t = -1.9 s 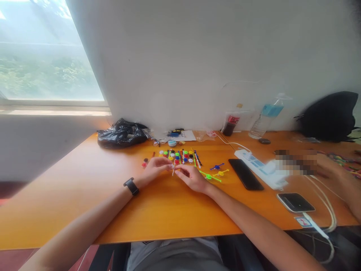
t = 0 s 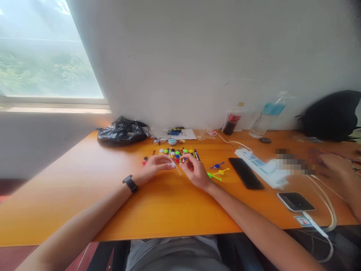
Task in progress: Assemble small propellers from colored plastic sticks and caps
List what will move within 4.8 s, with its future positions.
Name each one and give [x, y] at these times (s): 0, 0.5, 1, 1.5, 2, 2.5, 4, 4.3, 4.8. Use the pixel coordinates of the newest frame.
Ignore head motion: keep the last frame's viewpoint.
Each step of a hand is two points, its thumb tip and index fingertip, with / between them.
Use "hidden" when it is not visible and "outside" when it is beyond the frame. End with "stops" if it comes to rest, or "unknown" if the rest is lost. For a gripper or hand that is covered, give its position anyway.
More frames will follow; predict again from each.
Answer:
white plastic cap: [173, 165] [175, 166] [185, 170] [195, 174] [195, 174] [195, 174] hidden [211, 156] hidden
white plastic stick: [177, 167] [177, 166] [178, 170] [187, 173] [196, 177] [196, 176] hidden hidden hidden
left hand: [173, 165]/[174, 162] [174, 168]/[171, 167] [174, 166]/[172, 168] [166, 156]/[164, 160] [148, 146]/[148, 146] [151, 148]/[151, 150] [153, 155]/[153, 155] [152, 157]/[154, 158] [149, 155]/[151, 154]
right hand: [180, 164]/[180, 161] [175, 176]/[174, 159] [179, 174]/[176, 173] [188, 173]/[187, 167] [199, 177]/[203, 162] [193, 187]/[192, 179] [211, 152]/[210, 144] [210, 142]/[209, 141] [205, 148]/[202, 149]

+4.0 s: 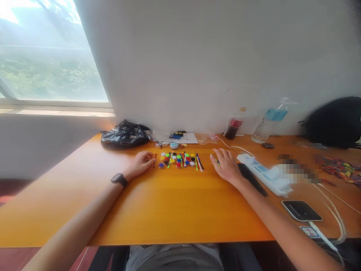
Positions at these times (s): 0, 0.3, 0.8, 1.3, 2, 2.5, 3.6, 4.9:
red plastic stick: hidden hidden hidden [172, 170] [177, 189] [177, 189] hidden [186, 182]
black plastic cap: hidden hidden hidden [157, 171] [171, 182] [171, 182] [172, 187] [173, 182]
black plastic stick: [155, 160] [155, 160] [155, 160] [155, 160] [155, 160] [155, 158] hidden [185, 179]
left hand: [155, 159]/[155, 158] [154, 160]/[156, 161] [151, 158]/[153, 157] [169, 171]/[169, 173] [155, 160]/[157, 161] [153, 161]/[154, 163] [176, 194]/[177, 188] [172, 194]/[175, 180]
right hand: [213, 156]/[213, 149] [213, 147]/[211, 146] [207, 153]/[204, 154] [201, 158]/[199, 157] [199, 160]/[196, 161] [198, 161]/[196, 162] [181, 190]/[178, 189] [194, 182]/[193, 183]

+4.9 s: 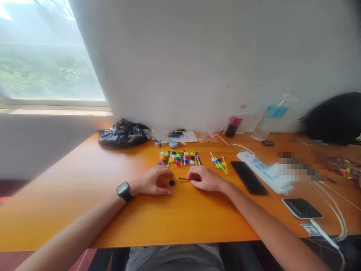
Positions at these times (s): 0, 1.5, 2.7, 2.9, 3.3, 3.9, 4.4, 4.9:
red plastic cap: hidden [179, 168] [176, 175] [176, 174] [175, 175] [177, 179] [180, 174] [177, 169]
red plastic stick: [185, 181] [185, 168] [182, 177] [181, 176] [181, 176] [181, 178] [180, 175] [177, 170]
left hand: [171, 194]/[174, 179] [183, 173]/[182, 166] [181, 180]/[183, 176] [182, 180]/[183, 176] [180, 178]/[182, 176] [181, 179]/[181, 180] [180, 174]/[182, 172] [178, 170]/[178, 168]
right hand: [194, 181]/[192, 182] [188, 169]/[186, 164] [184, 178]/[182, 180] [184, 177]/[183, 179] [184, 176]/[183, 178] [184, 177]/[184, 179] [189, 171]/[184, 165] [197, 162]/[203, 184]

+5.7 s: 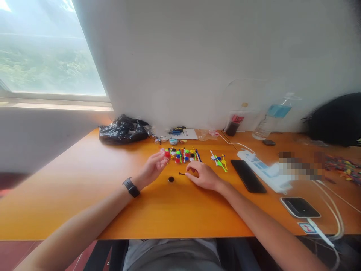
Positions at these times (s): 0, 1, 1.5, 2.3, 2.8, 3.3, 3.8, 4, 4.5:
red plastic cap: [167, 154] [164, 151] [169, 157] [178, 182] stops
red plastic stick: [167, 154] [165, 152] [169, 157] [183, 180] [177, 184] stops
black plastic cap: [171, 179] [171, 179] [176, 184] [188, 166] [181, 172] [178, 165] stops
black plastic stick: [183, 174] [184, 173] [189, 172] [196, 171] [188, 176] [196, 159] [189, 160] [185, 161] [184, 164]
left hand: [166, 153]/[167, 154] [164, 152]/[164, 150] [165, 151]/[168, 153] [182, 187]/[184, 184] [183, 173]/[184, 169] [179, 165]/[181, 163] [179, 168]/[180, 163] [179, 168]/[180, 163] [182, 172]/[182, 165]
right hand: [188, 173]/[188, 173] [185, 175]/[180, 172] [178, 188]/[176, 185] [187, 170]/[187, 166] [182, 177]/[180, 169] [194, 160]/[193, 157] [192, 165]/[182, 158] [190, 164]/[182, 158] [189, 166]/[182, 164]

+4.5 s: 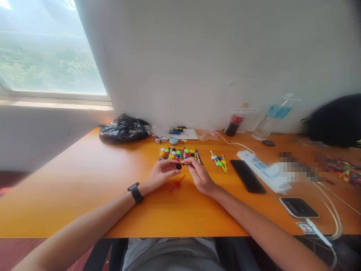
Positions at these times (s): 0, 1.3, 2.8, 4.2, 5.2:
black plastic stick: [184, 164] [174, 171] [178, 173] [180, 170] [176, 164]
left hand: [182, 172]/[182, 164] [181, 171]/[180, 169] [178, 170]/[180, 167] [180, 170]/[177, 170] [176, 163]/[174, 162]
right hand: [189, 166]/[182, 164] [184, 170]/[181, 170] [186, 166]/[182, 167] [200, 154]/[201, 177] [194, 157]/[186, 162]

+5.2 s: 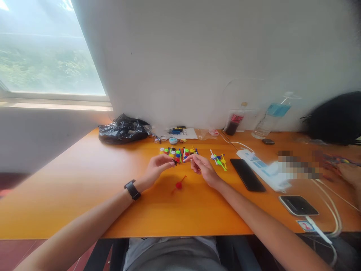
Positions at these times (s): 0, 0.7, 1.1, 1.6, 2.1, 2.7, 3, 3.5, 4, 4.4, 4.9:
black plastic stick: [175, 163] [175, 163] [173, 162] [178, 166] [179, 166] [178, 165] [180, 171] [178, 172] [180, 171] [180, 170] [179, 167]
left hand: [175, 163]/[173, 162] [175, 163]/[172, 162] [173, 162]/[171, 162] [176, 165]/[174, 164] [180, 168]/[178, 167] [178, 166]/[177, 165] [178, 167]/[177, 165] [180, 168]/[179, 167] [179, 167]/[180, 164] stops
right hand: [194, 156]/[186, 162] [185, 168]/[182, 166] [182, 182]/[182, 181] [186, 166]/[183, 166] [204, 147]/[209, 172] [195, 154]/[191, 164] [186, 165]/[181, 160] [183, 171]/[177, 166] [183, 170]/[179, 162] [187, 166]/[182, 156] [196, 157]/[202, 180]

